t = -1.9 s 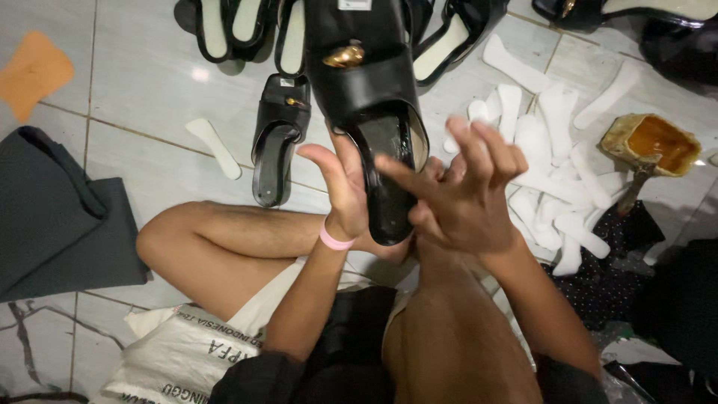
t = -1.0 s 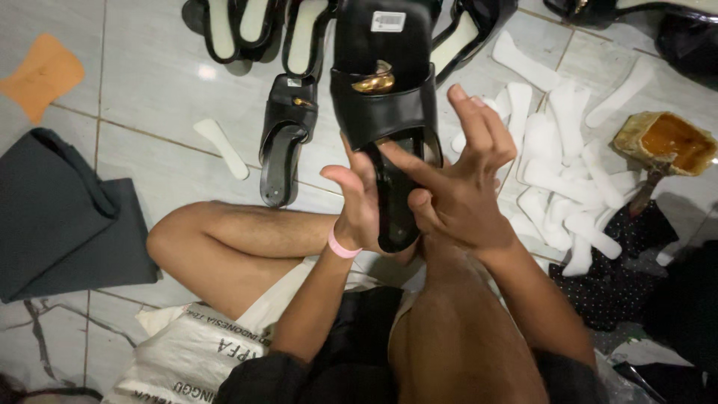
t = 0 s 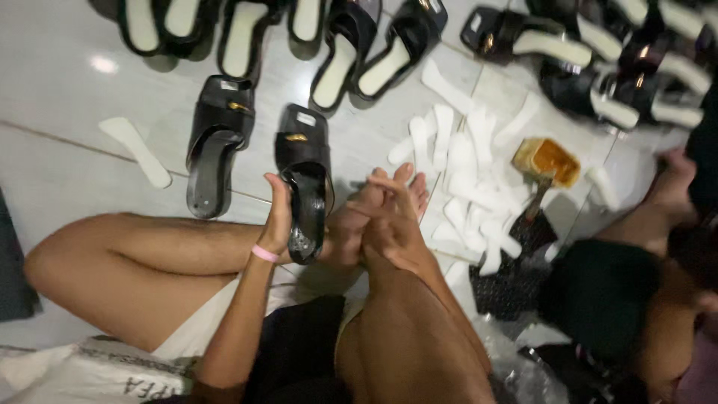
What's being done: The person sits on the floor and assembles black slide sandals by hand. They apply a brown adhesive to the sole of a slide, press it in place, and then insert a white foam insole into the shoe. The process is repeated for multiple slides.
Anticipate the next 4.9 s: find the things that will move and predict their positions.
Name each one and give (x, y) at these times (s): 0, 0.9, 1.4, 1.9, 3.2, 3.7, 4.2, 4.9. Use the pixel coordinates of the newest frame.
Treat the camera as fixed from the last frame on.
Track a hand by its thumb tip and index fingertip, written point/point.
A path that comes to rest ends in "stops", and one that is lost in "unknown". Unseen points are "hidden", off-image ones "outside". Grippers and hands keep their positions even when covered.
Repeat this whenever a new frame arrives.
black slide sandal with gold ornament: (304, 177) (297, 143) stops
white foam insole: (137, 150) (137, 150) (129, 138) (142, 171) (300, 173) (300, 176) stops
left hand: (252, 177)/(303, 174) (182, 144)/(114, 140) (176, 158)/(117, 145) (197, 201)/(136, 185) (322, 206)/(297, 185) (305, 208)/(299, 186) stops
right hand: (383, 210)/(371, 187) (398, 166)/(401, 146) (313, 133)/(327, 88) (345, 153)/(362, 126) (333, 192)/(333, 165) (332, 195)/(332, 166) (323, 210)/(323, 169) (322, 208)/(322, 169)

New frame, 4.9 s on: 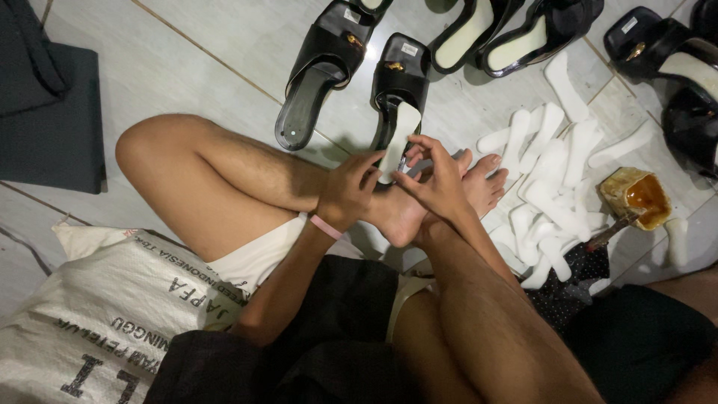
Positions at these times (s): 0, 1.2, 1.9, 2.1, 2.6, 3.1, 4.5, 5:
left hand: (377, 174)/(381, 152) (378, 190)/(382, 152) (375, 185)/(381, 153) (374, 184)/(380, 152) (375, 184)/(381, 153) (372, 168)/(380, 151) (378, 179)/(382, 152) (378, 178)/(380, 150)

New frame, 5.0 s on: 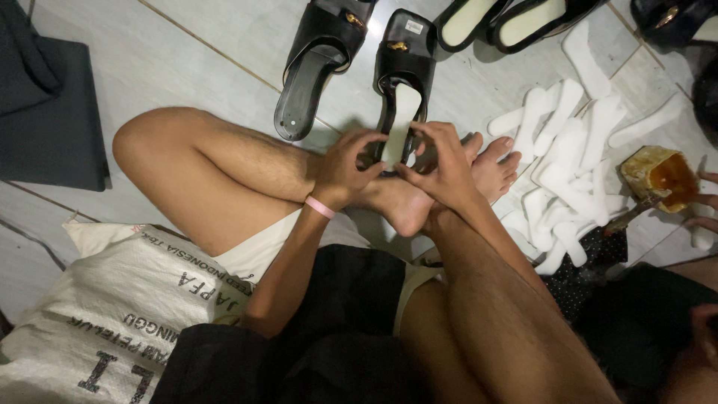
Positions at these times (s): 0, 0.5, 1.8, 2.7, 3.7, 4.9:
left hand: (386, 164)/(387, 135) (385, 167)/(393, 117) (394, 132)/(403, 98) (397, 135)/(403, 96) (402, 131)/(408, 95) (400, 125)/(398, 92)
right hand: (401, 168)/(413, 124) (402, 171)/(415, 111) (400, 168)/(423, 113) (393, 173)/(411, 121) (400, 165)/(427, 112) (398, 162)/(423, 109)

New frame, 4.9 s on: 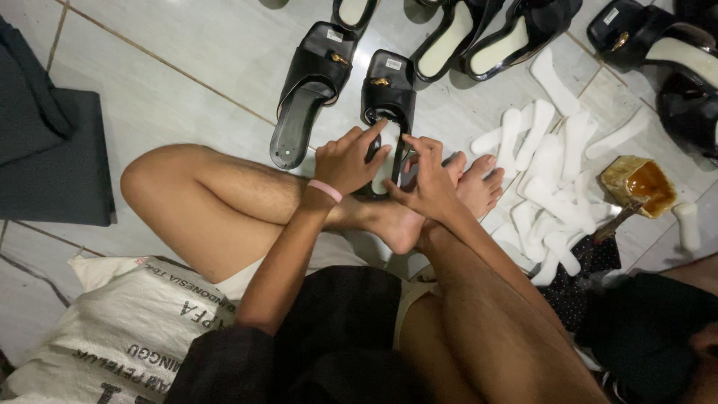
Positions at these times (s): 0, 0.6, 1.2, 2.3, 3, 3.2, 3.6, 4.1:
black slide sandal with gold ornament: (311, 92) (311, 92) (311, 92) (301, 105) (437, 133) (427, 134) (417, 146) (452, 148)
white foam insole: (386, 156) (386, 154) (396, 133) stops
left hand: (386, 151)/(383, 121) (386, 163)/(356, 118) (383, 174)/(363, 122) (301, 151)/(275, 128) (429, 173)/(404, 139) (422, 177)/(395, 142) (409, 185)/(389, 150) (393, 170)/(425, 150)
right hand: (388, 185)/(406, 135) (391, 180)/(411, 132) (385, 189)/(403, 134) (662, 173)/(700, 178) (665, 195)/(643, 183) (642, 209)/(622, 194) (654, 225)/(649, 206) (621, 284)/(563, 227)

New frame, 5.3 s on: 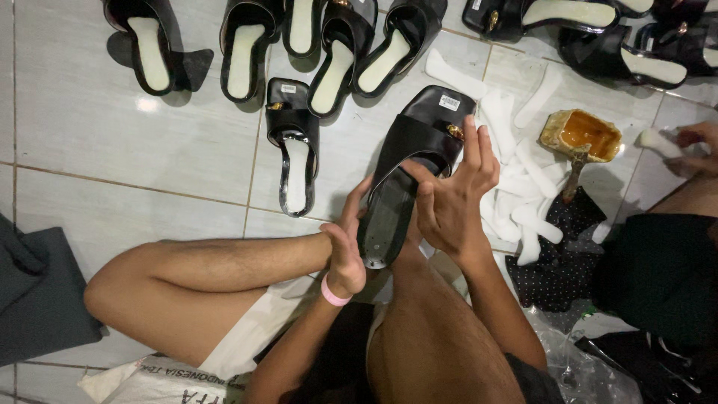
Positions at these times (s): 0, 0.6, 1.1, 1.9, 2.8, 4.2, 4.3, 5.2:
black slide sandal with gold ornament: (409, 168) (412, 171) (407, 166) (403, 156) (408, 155) (400, 156) (410, 163) (421, 180)
left hand: (321, 226)/(373, 176) (324, 227)/(376, 175) (321, 219)/(370, 167) (320, 211)/(370, 159) (327, 215)/(372, 157) (361, 228)/(370, 159) (399, 248)/(378, 160) (421, 260)/(387, 168)
right hand: (425, 182)/(406, 166) (421, 184)/(402, 167) (416, 193)/(394, 175) (403, 206)/(381, 175) (414, 163)/(404, 155) (578, 144)/(603, 113) (614, 135)/(594, 121) (592, 153)/(565, 152)

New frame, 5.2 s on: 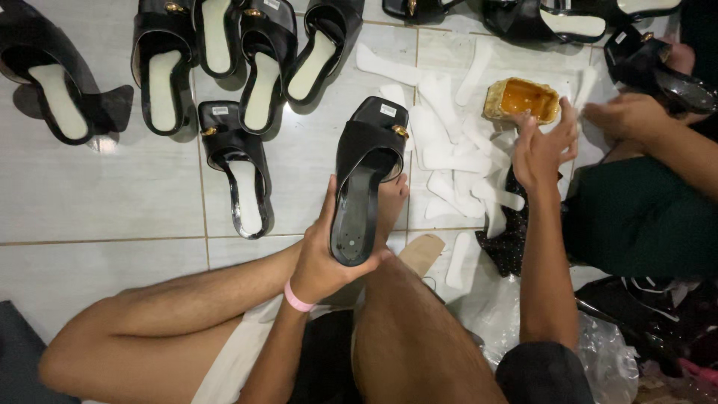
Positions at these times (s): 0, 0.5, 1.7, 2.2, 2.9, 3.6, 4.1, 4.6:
black slide sandal with gold ornament: (366, 177) (371, 167) (363, 153) (362, 154) (365, 161) (366, 164) (373, 172) (374, 175)
left hand: (383, 256)/(330, 173) (383, 236)/(331, 162) (372, 242)/(314, 159) (370, 244)/(316, 160) (370, 253)/(324, 164) (371, 253)/(323, 164) (371, 257)/(334, 165) (361, 259)/(333, 166)
right hand: (531, 117)/(509, 119) (505, 234)/(470, 185) (383, 215)/(350, 194) (378, 224)/(345, 199) (374, 258)/(343, 255) (376, 246)/(343, 247) (380, 252)/(348, 256) (394, 199)/(359, 198)

